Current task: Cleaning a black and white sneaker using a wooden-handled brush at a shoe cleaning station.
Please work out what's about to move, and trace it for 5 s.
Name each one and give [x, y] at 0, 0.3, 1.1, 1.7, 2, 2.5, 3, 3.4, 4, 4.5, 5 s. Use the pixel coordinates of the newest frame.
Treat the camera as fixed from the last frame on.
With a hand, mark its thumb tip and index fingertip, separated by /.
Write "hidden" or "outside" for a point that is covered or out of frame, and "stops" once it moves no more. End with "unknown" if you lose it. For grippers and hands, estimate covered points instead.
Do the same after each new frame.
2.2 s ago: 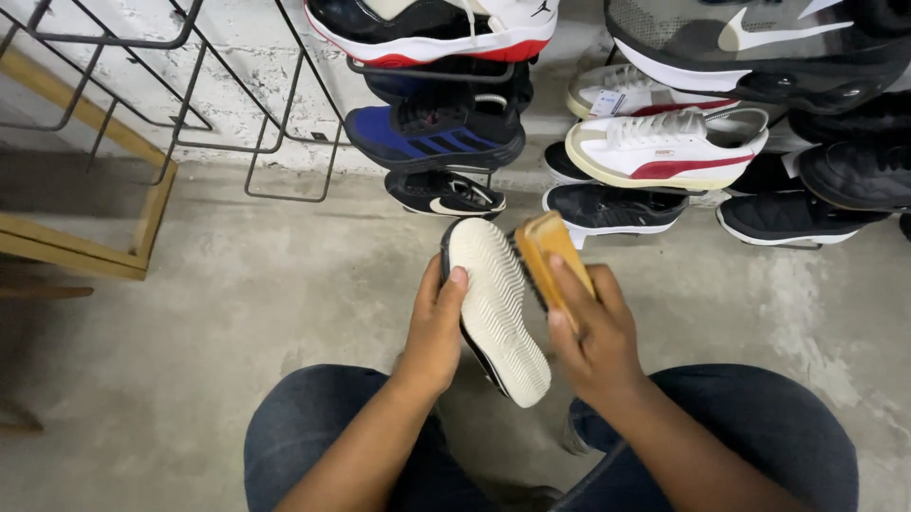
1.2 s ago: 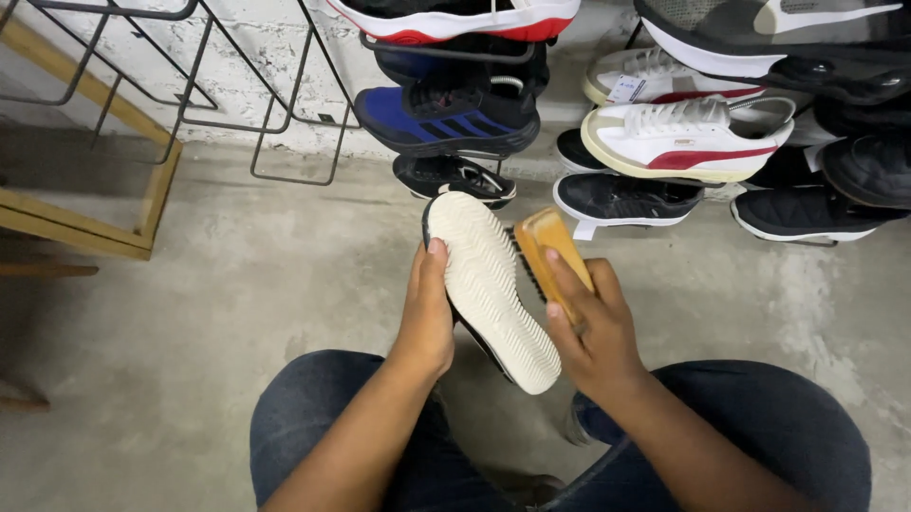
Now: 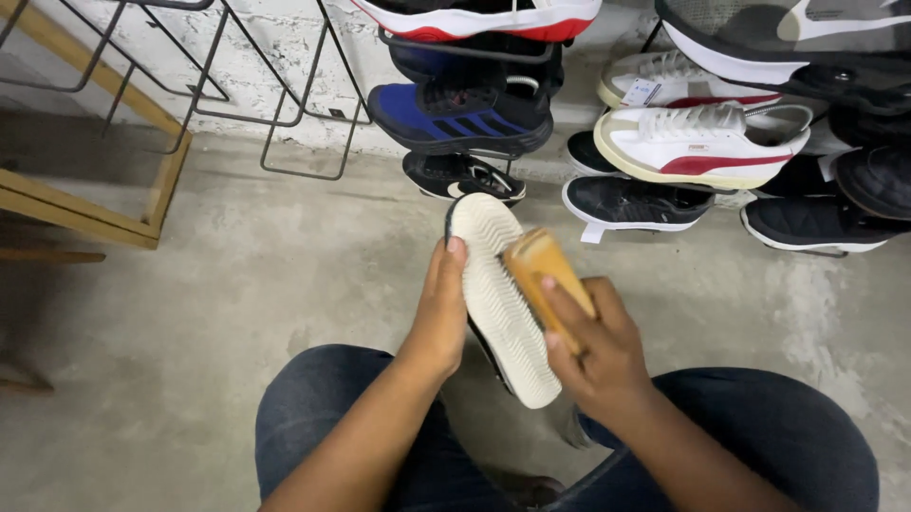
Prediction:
black and white sneaker with cream sole: [501, 302] [525, 295] [498, 258] [501, 256] [498, 259] [501, 250] [497, 262] [504, 286] [542, 289] [544, 297] [530, 291]
wooden-handled shoe brush: [549, 287] [566, 273] [547, 306] [562, 297] [562, 304] [540, 311] [543, 324] [562, 291] [601, 260] [598, 260] [567, 280]
left hand: [455, 227]/[461, 221] [515, 252]/[474, 232] [507, 305]/[463, 240] [494, 291]/[459, 230] [475, 279]/[456, 223] [456, 255]/[479, 231] [450, 241]/[476, 236] [450, 241]/[482, 239] [547, 298]/[511, 234] [555, 294]/[517, 270] [538, 289]/[510, 261]
right hand: [557, 324]/[549, 272] [583, 304]/[575, 249] [566, 349]/[547, 301] [577, 346]/[564, 293] [575, 348]/[560, 298] [553, 354]/[537, 311] [557, 360]/[537, 322] [571, 336]/[570, 285] [581, 300]/[615, 243] [610, 304]/[622, 241] [580, 314]/[575, 262]

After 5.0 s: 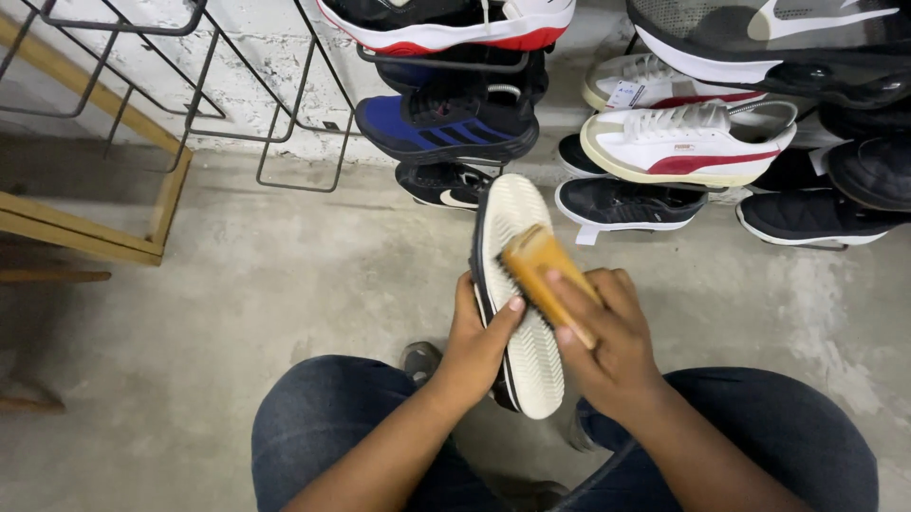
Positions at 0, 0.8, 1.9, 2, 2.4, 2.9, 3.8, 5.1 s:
black and white sneaker with cream sole: [517, 296] [519, 299] [505, 298] [509, 298] [518, 298] [524, 301] [500, 281] [497, 266]
wooden-handled shoe brush: [551, 284] [561, 285] [582, 278] [553, 296] [543, 294] [546, 298] [580, 283] [566, 287]
left hand: [523, 294]/[497, 266] [509, 296]/[497, 261] [496, 284]/[496, 266] [496, 283]/[500, 262] [504, 300]/[500, 257] [528, 324]/[512, 270] [492, 288]/[489, 265] [508, 314]/[476, 256]
right hand: [565, 318]/[557, 266] [576, 323]/[560, 280] [584, 321]/[568, 280] [569, 334]/[551, 298] [559, 335]/[541, 295] [553, 333]/[534, 298] [593, 308]/[569, 271] [580, 318]/[553, 281]

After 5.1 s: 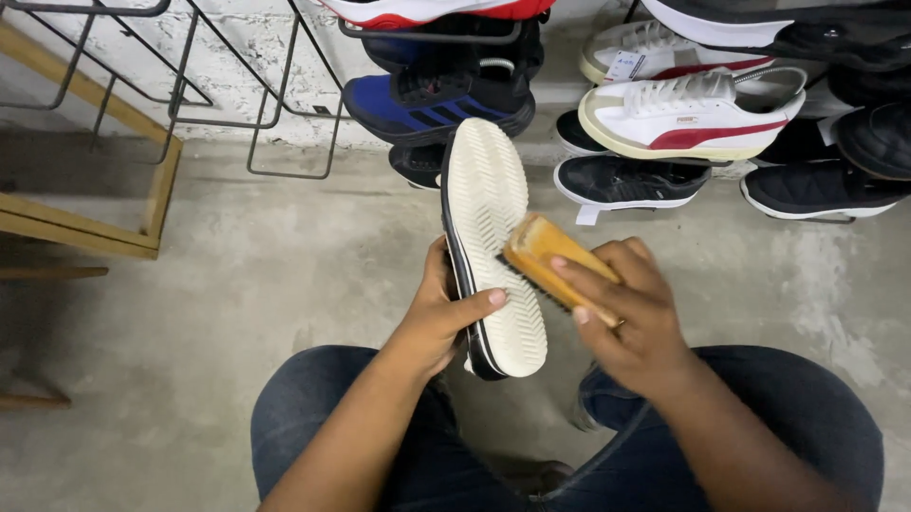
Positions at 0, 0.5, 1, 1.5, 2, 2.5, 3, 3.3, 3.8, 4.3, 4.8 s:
black and white sneaker with cream sole: [491, 250] [483, 237] [488, 244] [512, 244] [543, 256] [539, 238] [532, 237] [552, 252] [559, 250] [502, 220] [504, 219]
wooden-handled shoe brush: [562, 270] [533, 293] [553, 277] [581, 264] [624, 225] [574, 266] [561, 273] [564, 266] [563, 280] [571, 286] [575, 283]
left hand: [503, 299]/[469, 240] [506, 311]/[454, 230] [498, 295]/[459, 235] [519, 327]/[481, 231] [504, 327]/[505, 238] [470, 343]/[501, 236] [523, 335]/[495, 218] [529, 345]/[508, 225] [531, 333]/[511, 228] [477, 304]/[459, 208] [500, 317]/[464, 210]
right hand: [577, 302]/[548, 264] [556, 327]/[527, 292] [573, 309]/[547, 274] [598, 292]/[573, 259] [655, 266]/[640, 209] [598, 300]/[582, 249] [579, 302]/[551, 266] [587, 299]/[560, 259] [581, 312]/[551, 272] [590, 311]/[558, 276] [591, 312]/[561, 273]

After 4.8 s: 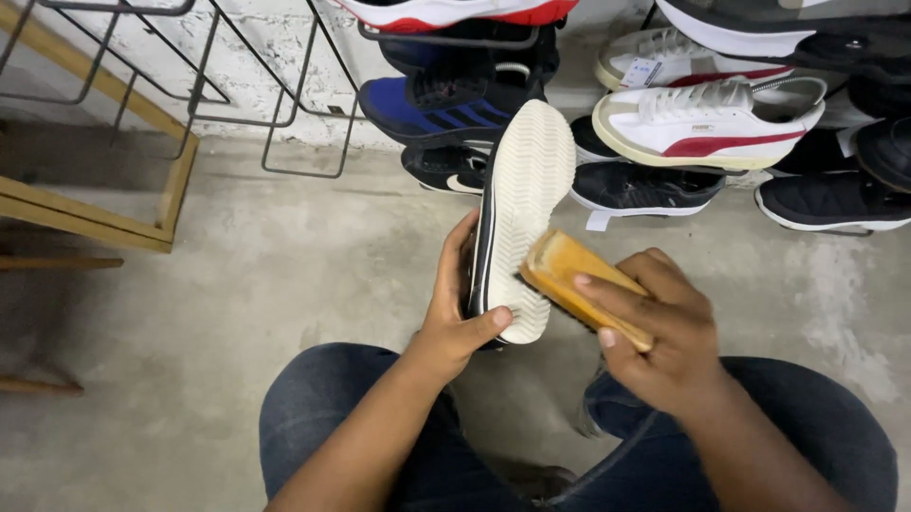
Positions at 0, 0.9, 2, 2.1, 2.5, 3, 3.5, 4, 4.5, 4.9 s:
black and white sneaker with cream sole: [518, 223] [511, 205] [479, 197] [478, 199] [488, 206] [510, 220] [529, 234] [537, 240] [523, 234] [544, 243]
wooden-handled shoe brush: [588, 290] [545, 306] [542, 330] [564, 298] [565, 284] [548, 317] [569, 283] [600, 297] [583, 356] [579, 328]
left hand: [511, 322]/[477, 213] [507, 311]/[463, 202] [447, 312]/[432, 194] [451, 309]/[432, 195] [474, 306]/[442, 199] [500, 323]/[463, 207] [516, 330]/[486, 220] [509, 327]/[497, 226] [489, 322]/[482, 214] [508, 336]/[503, 227]
right hand: [603, 320]/[574, 279] [563, 341]/[548, 298] [559, 363]/[537, 320] [577, 335]/[560, 293] [573, 335]/[557, 287] [567, 356]/[551, 309] [579, 315]/[571, 283] [604, 333]/[589, 297] [606, 385]/[569, 357] [597, 363]/[570, 329]

